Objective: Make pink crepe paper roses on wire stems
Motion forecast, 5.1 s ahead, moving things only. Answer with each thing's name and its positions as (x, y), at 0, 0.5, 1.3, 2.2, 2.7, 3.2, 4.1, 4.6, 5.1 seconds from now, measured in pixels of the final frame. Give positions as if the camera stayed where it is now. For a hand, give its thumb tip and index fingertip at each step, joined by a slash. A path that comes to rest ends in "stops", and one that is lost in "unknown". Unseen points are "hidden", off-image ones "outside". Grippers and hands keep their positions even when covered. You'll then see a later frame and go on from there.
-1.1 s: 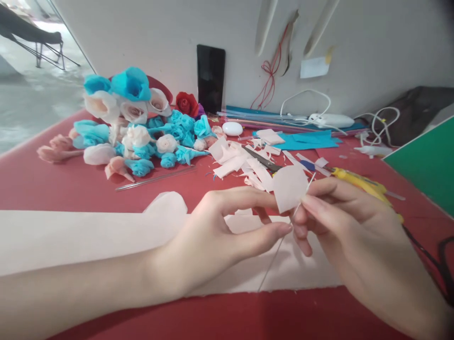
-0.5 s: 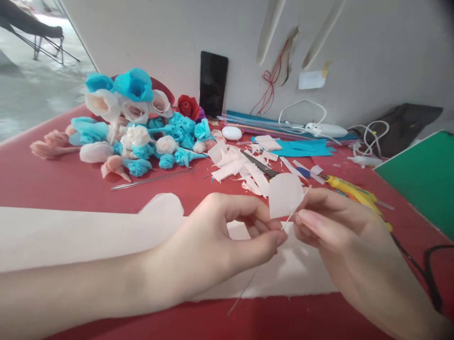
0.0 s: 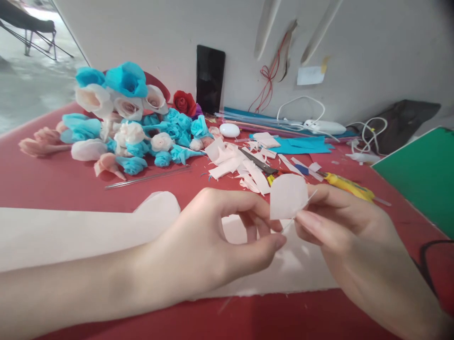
pink crepe paper petal: (288, 196) (295, 201) (310, 218) (301, 214) (301, 206) (302, 185) (305, 194) (290, 195) (281, 205)
thin wire stem: (284, 230) (280, 227) hidden hidden hidden hidden hidden (279, 216) (278, 220)
left hand: (281, 237)/(280, 240) (279, 237)/(293, 239) (275, 236)/(309, 236) (257, 211)/(293, 207) (257, 206)/(297, 199) (280, 215)/(325, 198) (285, 225)/(319, 233) (282, 225)/(290, 232) (279, 221)/(282, 228)
right hand: (288, 213)/(291, 219) (288, 217)/(298, 228) (285, 218)/(289, 223) (282, 215)/(287, 215) (294, 204)/(303, 225) (291, 201)/(293, 198) (298, 208)/(304, 203) (285, 204)/(284, 205) (275, 215)/(269, 211)

